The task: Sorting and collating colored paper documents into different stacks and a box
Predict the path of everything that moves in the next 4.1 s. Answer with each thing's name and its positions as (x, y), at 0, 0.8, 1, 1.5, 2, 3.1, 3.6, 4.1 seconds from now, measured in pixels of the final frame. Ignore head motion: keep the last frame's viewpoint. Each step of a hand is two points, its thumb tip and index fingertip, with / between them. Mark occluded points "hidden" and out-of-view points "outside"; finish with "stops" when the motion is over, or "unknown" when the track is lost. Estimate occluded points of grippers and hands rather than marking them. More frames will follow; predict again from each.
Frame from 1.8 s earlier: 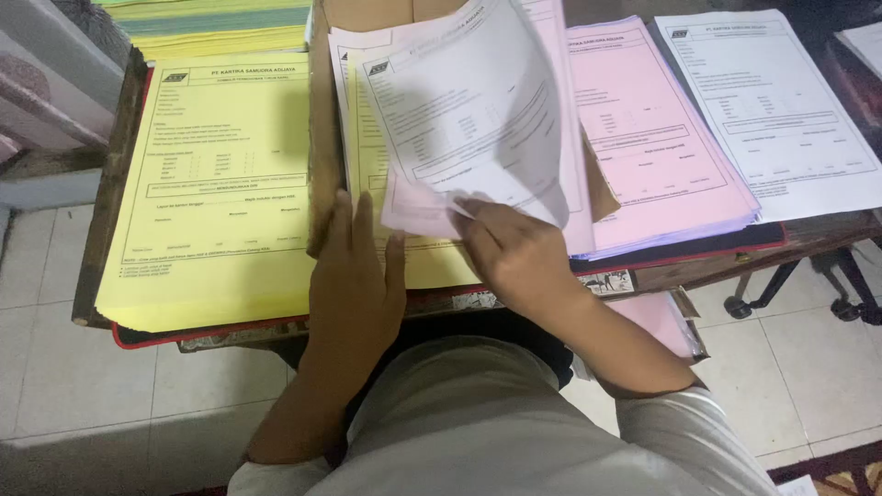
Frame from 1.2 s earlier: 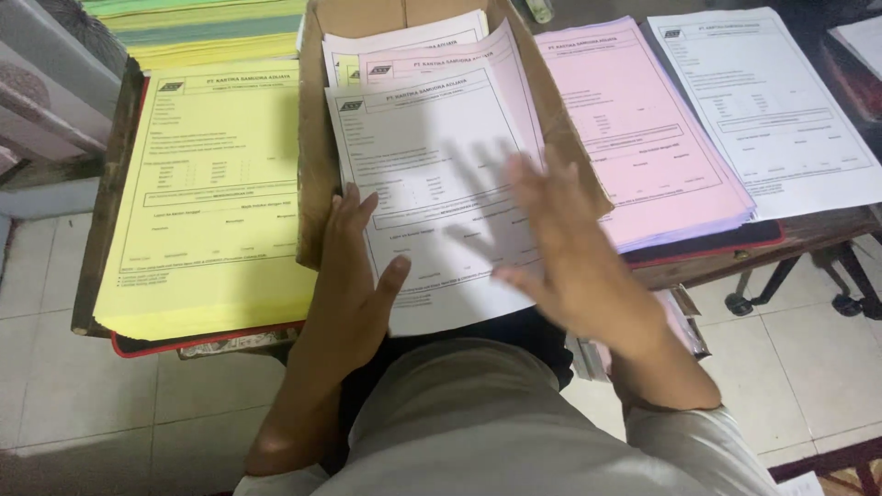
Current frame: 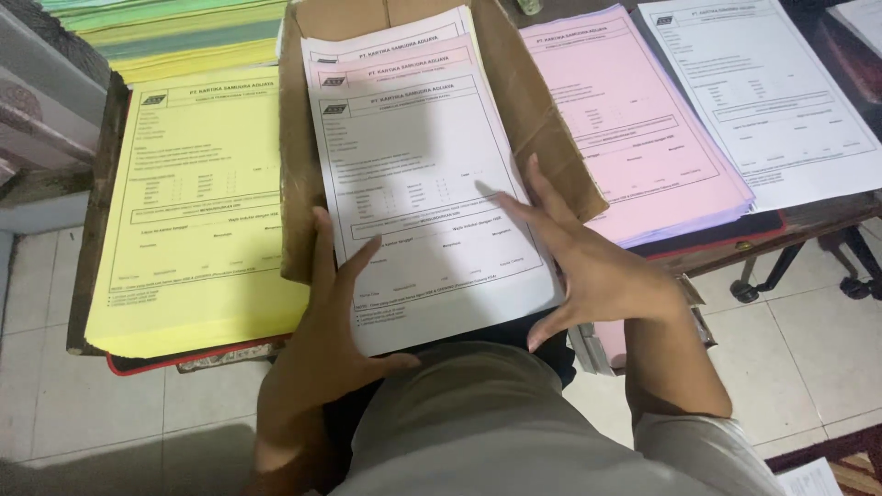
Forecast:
white form sheet: (422, 201) (410, 140) (412, 139) (415, 130) stops
left hand: (426, 367)/(376, 236) (412, 295)/(369, 215) (397, 278)/(361, 212) (377, 108)/(292, 71) (389, 80)/(331, 61) (321, 337)/(290, 297) (228, 292)/(195, 264) (229, 281)/(213, 267)
right hand: (521, 353)/(489, 189) (487, 277)/(489, 163) (493, 247)/(508, 158) (474, 154)/(491, 105) (426, 95)/outside (652, 224)/(706, 213) (733, 185)/(778, 161) (744, 157)/(800, 123)

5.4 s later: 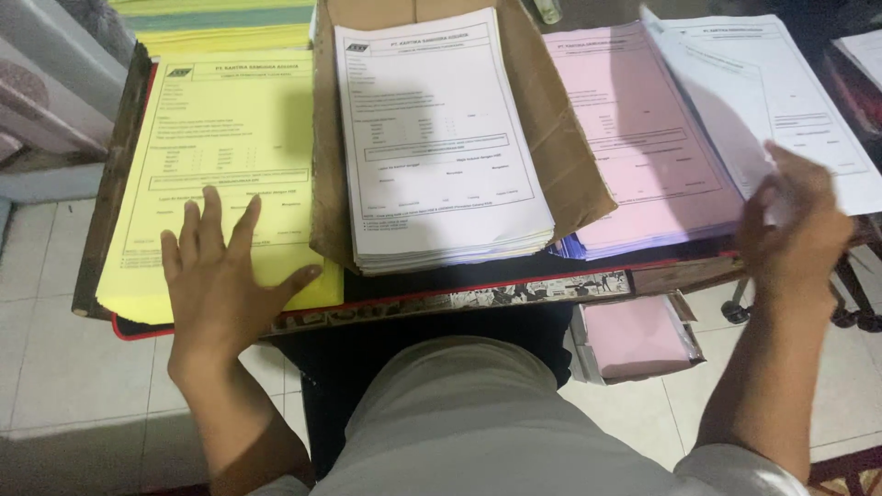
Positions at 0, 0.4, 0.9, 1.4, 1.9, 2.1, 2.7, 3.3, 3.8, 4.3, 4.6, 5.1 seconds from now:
white form sheet: (724, 110) (637, 111) (634, 104) (634, 104) (688, 87) (765, 48) (443, 145) (434, 152) (430, 128) (431, 127) (432, 126) (437, 121)
pink form sheet: (637, 134) (637, 134) (637, 134) (638, 183) (673, 122) (683, 109) (392, 248) (412, 38) hidden hidden hidden hidden
yellow form sheet: (223, 165) (223, 165) (230, 167) (209, 129) (418, 123) (446, 139) (493, 42) (497, 47) (498, 52) hidden hidden hidden
left hand: (320, 269)/(256, 197) (319, 269)/(268, 198) (275, 238)/(250, 196) (164, 196)/(177, 214) (448, 207)/(463, 197) (486, 221)/(491, 201) (372, 234)/(355, 202) (401, 209)/(379, 169) (402, 259)/(390, 194) (411, 268)/(364, 166) (411, 262)/(367, 164) (423, 260)/(370, 152)
right hand: (770, 181)/(777, 154) (626, 216)/(620, 183) (593, 228)/(611, 208) (649, 223)/(642, 175) (736, 135)/(750, 147) (797, 104)/(790, 104) (443, 254)/(443, 248) (487, 271)/(531, 156) (480, 246)/(535, 145) (496, 248)/(528, 142) (487, 255)/(536, 127) (479, 251)/(549, 117)

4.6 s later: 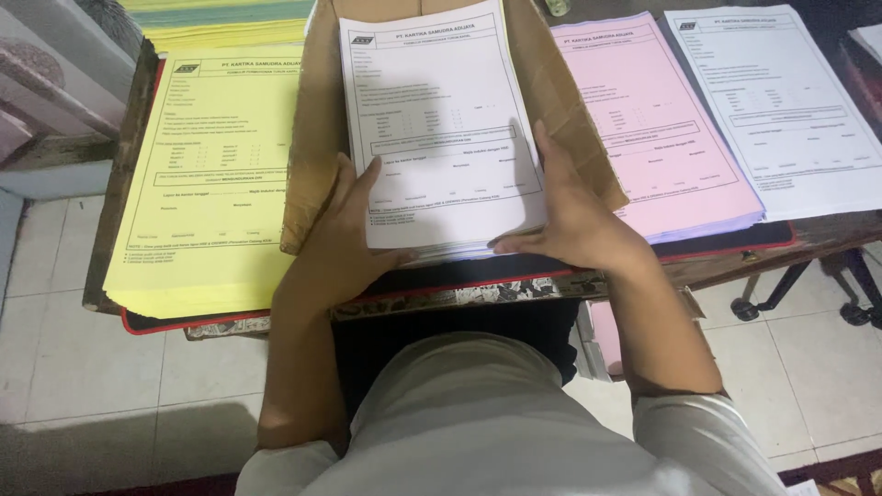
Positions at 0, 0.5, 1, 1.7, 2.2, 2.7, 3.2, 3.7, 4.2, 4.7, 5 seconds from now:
white form sheet: (776, 105) (776, 105) (776, 105) (763, 112) (717, 101) (642, 85) (627, 83) (629, 84) (628, 81) (638, 102) (647, 98)
pink form sheet: (648, 118) (648, 118) (648, 118) (648, 118) (648, 118) (648, 118) (648, 118) (648, 118) (645, 208) (634, 201) (654, 196)
yellow form sheet: (223, 165) (223, 165) (223, 165) (223, 165) (223, 165) (235, 159) (222, 155) (227, 149) stops
left hand: (417, 259)/(373, 160) (429, 256)/(376, 147) (280, 258)/(224, 187) (311, 269)/(277, 202) (305, 269)/(275, 201) (235, 242)/(219, 192) (203, 273)/(211, 183) (202, 273)/(235, 197) (193, 216)/(195, 253) (191, 212)/(187, 258) (187, 214)/(184, 234)
right hand: (494, 251)/(544, 121) (486, 247)/(557, 111) (765, 180)/(809, 161) (819, 207)/(881, 150) (765, 166)/(785, 141) (594, 233)/(624, 155) (600, 220)/(595, 198) (601, 233)/(596, 202) (629, 235)/(619, 179) (634, 211)/(662, 217) (680, 226)/(662, 221)

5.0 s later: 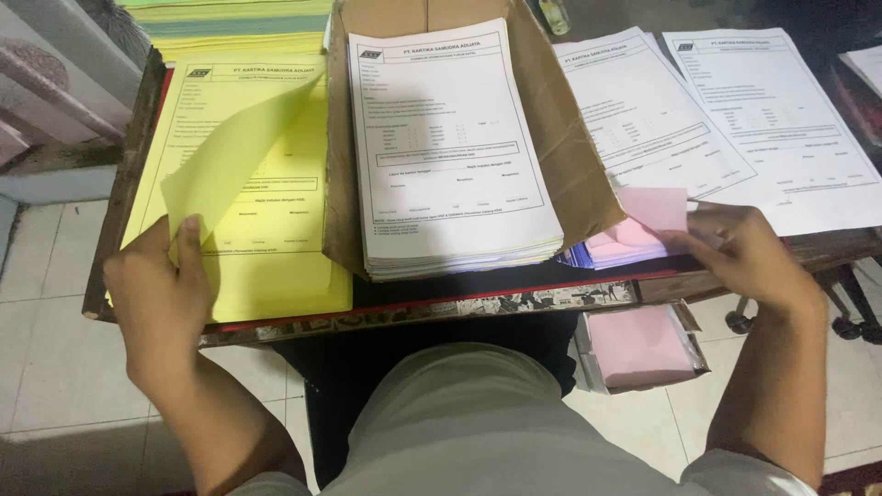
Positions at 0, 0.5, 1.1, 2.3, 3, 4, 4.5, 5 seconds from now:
white form sheet: (648, 117) (658, 127) (590, 100) (446, 174) (440, 143) (441, 137) (446, 131) (446, 131)
pink form sheet: (652, 209) (652, 194) (582, 121) (429, 61) (419, 39) hidden hidden hidden
yellow form sheet: (237, 154) (267, 91) (467, 140) (425, 46) (504, 62) (509, 70) hidden hidden
left hand: (190, 221)/(187, 240) (319, 219)/(280, 172) (494, 233)/(504, 216) (411, 199)/(380, 159) (444, 282)/(408, 200) (433, 235)/(381, 168) (263, 246)/(267, 242) (303, 249)/(271, 211)
right hand: (677, 239)/(659, 234) (671, 215)/(696, 244) (629, 183)/(673, 175) (509, 313)/(520, 190) (492, 263)/(520, 169) (493, 254)/(538, 169) (774, 183)/(850, 157) (766, 202)/(803, 187)

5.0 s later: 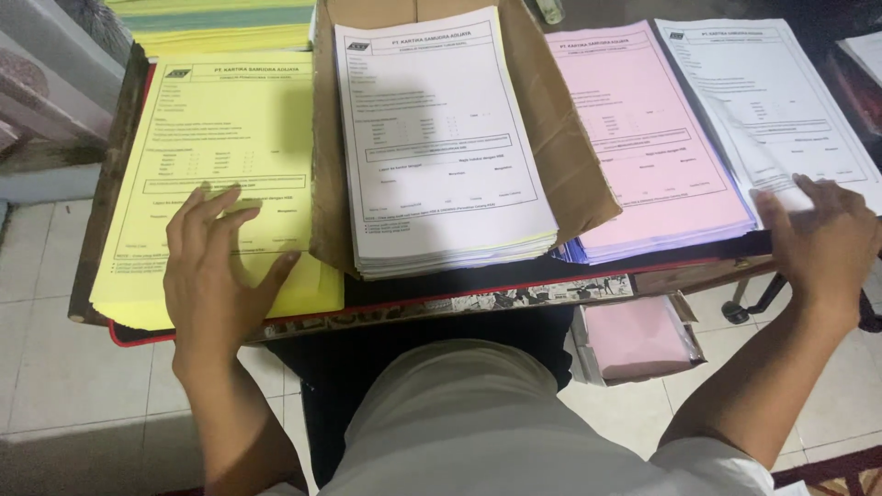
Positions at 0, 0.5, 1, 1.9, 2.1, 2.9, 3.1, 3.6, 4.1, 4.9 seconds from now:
white form sheet: (765, 117) (767, 116) (763, 113) (759, 103) (726, 116) (685, 129) (686, 130) (684, 130) (681, 141) (637, 95)
pink form sheet: (641, 128) (641, 128) (641, 128) (641, 128) (641, 128) (641, 128) (641, 128) (637, 187) (632, 186) (582, 81)
yellow form sheet: (223, 168) (223, 168) (223, 168) (223, 168) (223, 168) (223, 168) (220, 177) (214, 183) (196, 185) (445, 137)
left hand: (291, 249)/(256, 210) (315, 270)/(263, 199) (315, 268)/(264, 200) (315, 266)/(263, 198) (313, 267)/(264, 198) (322, 282)/(268, 198) (332, 296)/(283, 213) (209, 290)/(224, 272) (113, 219)/(128, 225) (519, 250)/(512, 219)
right hand: (762, 193)/(799, 177) (767, 192)/(794, 165) (765, 195)/(765, 168) (837, 176)/(828, 178) (744, 207)/(718, 191) (582, 234)/(597, 183) (594, 229)/(602, 197) (674, 215)/(658, 191) (660, 205)/(674, 216) (641, 148)/(642, 137)

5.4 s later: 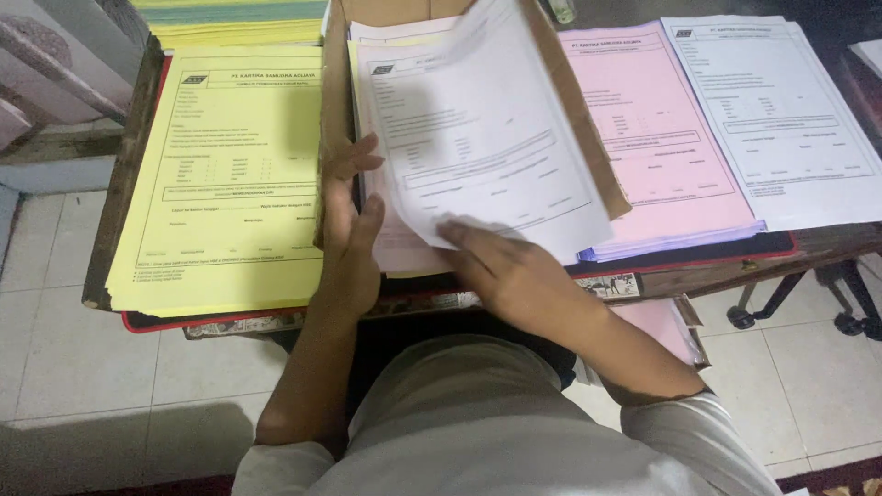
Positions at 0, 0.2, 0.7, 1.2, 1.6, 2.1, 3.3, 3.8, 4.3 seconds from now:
white form sheet: (489, 145) (458, 162) (451, 167) (449, 141) (445, 133) (452, 132) stops
yellow form sheet: (356, 69) (434, 40) (428, 51) (519, 53) hidden hidden hidden hidden hidden
white form sheet: (772, 117) (772, 117) (772, 117) (772, 117) (772, 117) (772, 117) (771, 128) (694, 150) (675, 151)
yellow form sheet: (237, 172) (237, 172) (237, 172) (237, 172) (237, 172) (237, 172) (242, 186) (242, 191) (223, 178)
white form sheet: hidden hidden hidden hidden hidden hidden (788, 186) (798, 161) (798, 161)
left hand: (378, 163)/(390, 158) (384, 200)/(375, 169) (411, 223)/(400, 181) (451, 286)/(408, 197) (447, 259)/(413, 195) (408, 251)/(373, 184) (230, 238)/(191, 288) (223, 242)/(231, 237) (156, 208)/(164, 241)
right hand: (452, 264)/(445, 251) (479, 305)/(490, 216) (518, 277)/(534, 177) (498, 268)/(528, 162) (495, 260)/(544, 150) (529, 276)/(558, 163) (822, 195)/(821, 193) (696, 217)/(674, 202) (663, 235)/(634, 215)

